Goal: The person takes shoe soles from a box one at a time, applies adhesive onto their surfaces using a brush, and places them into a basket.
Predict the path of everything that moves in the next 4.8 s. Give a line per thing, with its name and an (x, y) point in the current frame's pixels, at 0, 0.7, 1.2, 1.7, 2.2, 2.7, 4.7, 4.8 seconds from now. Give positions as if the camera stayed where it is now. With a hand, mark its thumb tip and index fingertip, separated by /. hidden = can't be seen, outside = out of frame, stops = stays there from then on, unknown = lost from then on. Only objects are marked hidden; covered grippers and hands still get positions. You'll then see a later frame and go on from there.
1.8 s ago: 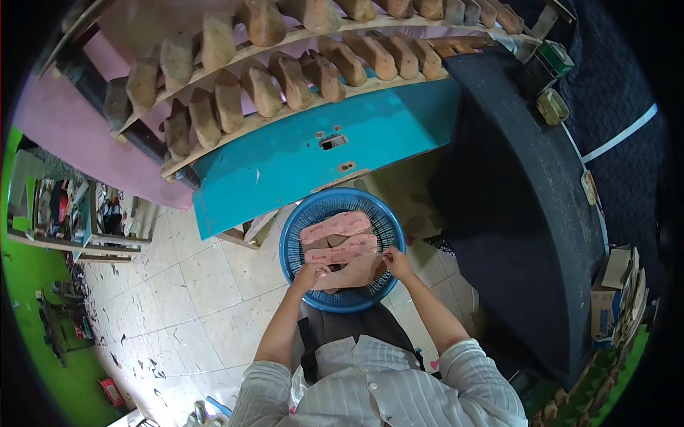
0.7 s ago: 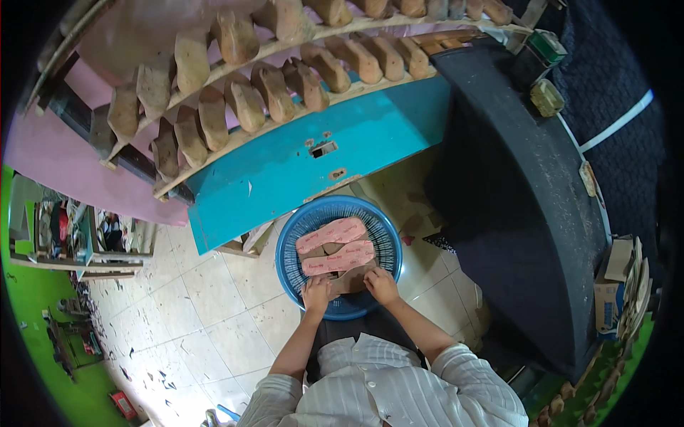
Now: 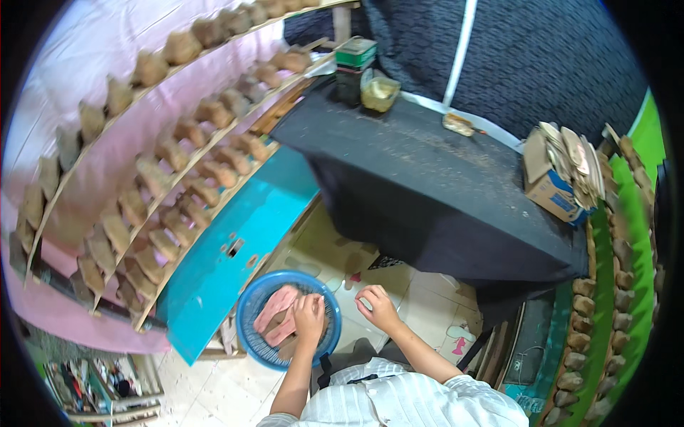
tan shoe sole with dark heel marks: (555, 146) (555, 146) (555, 146) (566, 153) (514, 145) (444, 167) (419, 155) (419, 155)
red-handled glue brush: (462, 126) (462, 126) (462, 126) (462, 126) (462, 126) (462, 126) (456, 110) (455, 111)
left hand: (322, 300)/(319, 299) (463, 244)/(461, 244) (490, 192)/(489, 190) (484, 179)/(483, 177) (495, 182)/(493, 179) (468, 162)/(460, 158) (412, 131)/(435, 146) (411, 130)/(435, 145)
right hand: (359, 301)/(360, 298) (512, 240)/(514, 238) (561, 157)/(565, 154) (564, 161)/(571, 150) (532, 169)/(538, 151) (483, 190)/(486, 173) (455, 120)/(468, 109) (454, 122)/(465, 110)

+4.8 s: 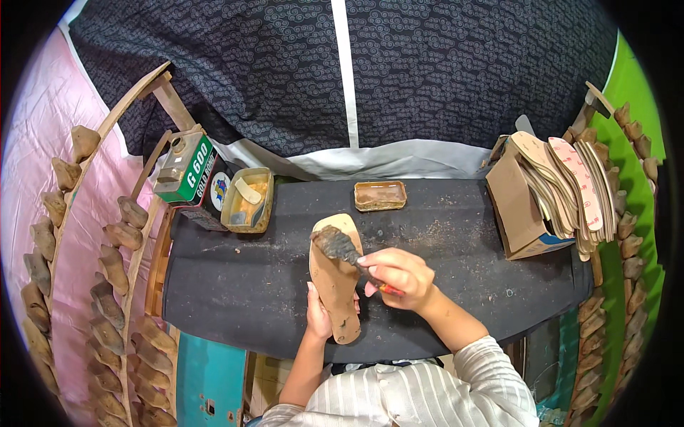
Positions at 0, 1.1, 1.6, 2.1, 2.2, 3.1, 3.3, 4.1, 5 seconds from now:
red-handled glue brush: (356, 259) (358, 259) (349, 278) (344, 304) (345, 301) (358, 290) (367, 263) (369, 243) (365, 256)
left hand: (303, 282)/(349, 282) (303, 286)/(348, 284) (301, 283)/(342, 274) (293, 282)/(328, 270) (294, 283)/(328, 270) (287, 282)/(331, 271) (294, 283)/(342, 280) stops
right hand: (359, 289)/(374, 269) (365, 285)/(377, 277) (361, 299)/(369, 296) (360, 318)/(366, 317) (359, 315)/(366, 314) (368, 317)/(376, 306) (371, 295)/(381, 285) (378, 268)/(380, 267) (377, 279)/(378, 272)

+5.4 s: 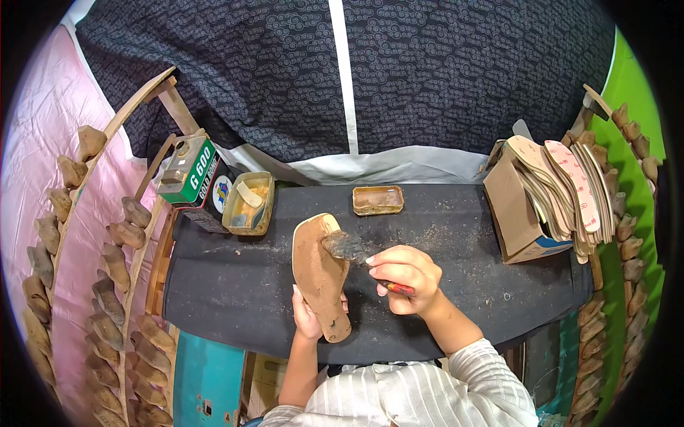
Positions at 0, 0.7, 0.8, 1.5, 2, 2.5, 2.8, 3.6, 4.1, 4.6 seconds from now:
red-handled glue brush: (364, 260) (369, 256) (364, 248) (367, 249) (364, 246) (393, 197) (390, 200) (363, 252) (370, 260) (372, 257)
right hand: (375, 277)/(375, 270) (376, 275)/(377, 264) (377, 271)/(376, 262) (377, 273)/(376, 263) (377, 269)/(375, 259) (407, 204)/(399, 192) (402, 204)/(395, 195) (382, 273)/(375, 269) (380, 282)/(378, 273) (382, 282)/(382, 272)

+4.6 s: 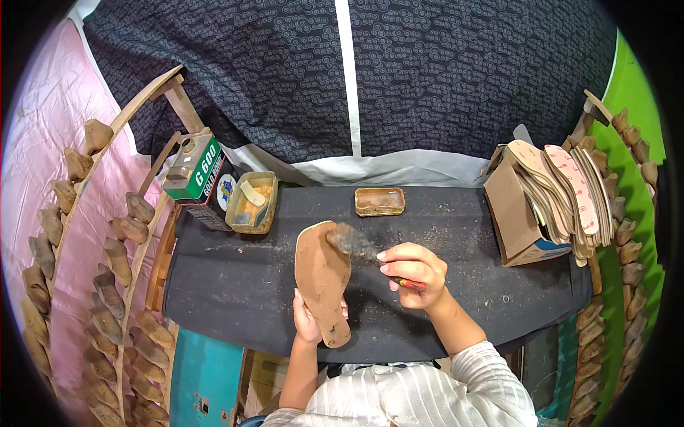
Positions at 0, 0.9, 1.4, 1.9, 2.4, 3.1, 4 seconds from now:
tan shoe sole with dark heel marks: (323, 283) (325, 283) (323, 282) (318, 280) (318, 274) (322, 273) (313, 271)
red-handled glue brush: (372, 254) (375, 248) (374, 259) (367, 270) (356, 264) (351, 288) (344, 300)
left hand: (293, 288)/(337, 288) (294, 289)/(338, 286) (292, 288)/(336, 286) (288, 286)/(331, 281) (287, 283)/(329, 269) (288, 281)/(322, 266) (284, 280)/(320, 269)
right hand: (382, 280)/(382, 269) (385, 275)/(382, 270) (387, 284)/(386, 277) (376, 296)/(376, 286) (364, 298)/(365, 289) (364, 317)/(358, 309) (366, 323)/(356, 320)

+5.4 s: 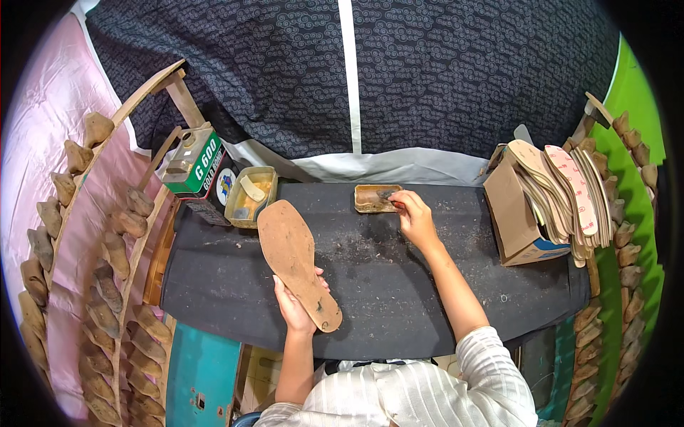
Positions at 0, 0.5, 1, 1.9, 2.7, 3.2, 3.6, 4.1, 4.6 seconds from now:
tan shoe sole with dark heel marks: (295, 265) (306, 257) (307, 252) (285, 249) (297, 252) (290, 253) (286, 258) (282, 262) (288, 257)
red-handled glue brush: (389, 199) (347, 270) (339, 289) (354, 309) (345, 277) (371, 277) (395, 190) (397, 194) (383, 206)
left hand: (271, 276)/(306, 262) (280, 268)/(312, 252) (283, 265)/(323, 256) (265, 263)/(298, 244) (271, 267)/(295, 246) (267, 262)/(297, 247) (265, 269)/(293, 253) (261, 272)/(289, 256) (265, 268)/(294, 251)
right hand: (400, 207)/(395, 197) (362, 294)/(358, 285) (358, 316)/(351, 310) (373, 327)/(364, 322) (364, 310)/(355, 300) (396, 286)/(388, 283) (404, 191)/(400, 183) (406, 198)/(398, 188) (400, 222)/(389, 211)

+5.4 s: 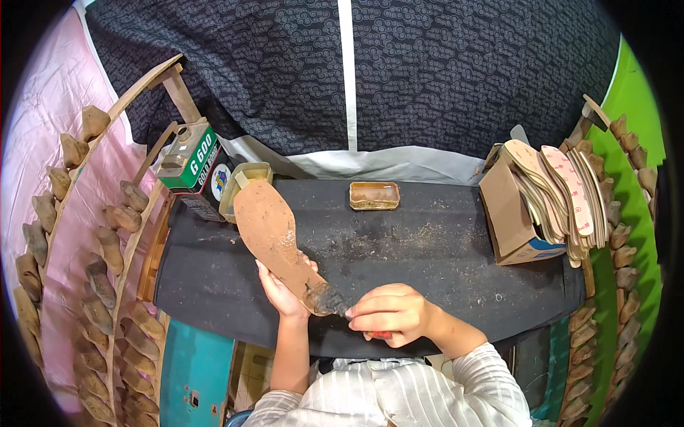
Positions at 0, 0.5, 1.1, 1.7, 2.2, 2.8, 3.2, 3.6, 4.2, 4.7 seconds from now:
tan shoe sole with dark heel marks: (278, 249) (263, 247) (262, 250) (264, 248) (258, 250) (259, 250) stops
red-handled glue brush: (346, 311) (348, 316) (351, 322) (340, 315) (359, 311) (353, 320) (350, 312) (364, 313) (359, 298) (358, 301)
left hand: (256, 260)/(285, 242) (242, 261)/(270, 241) (237, 264)/(264, 239) (240, 267)/(270, 242) (235, 266)/(261, 240) (236, 266)/(263, 241) (242, 264)/(273, 242) stops
right hand: (364, 331)/(355, 323) (364, 333)/(357, 329) (368, 341)/(360, 337) (359, 336)/(352, 333) (375, 327)/(369, 321) (373, 337)/(368, 329) (370, 333)/(362, 324) (378, 334)/(373, 327) (373, 322)/(369, 311) (376, 322)/(369, 316)

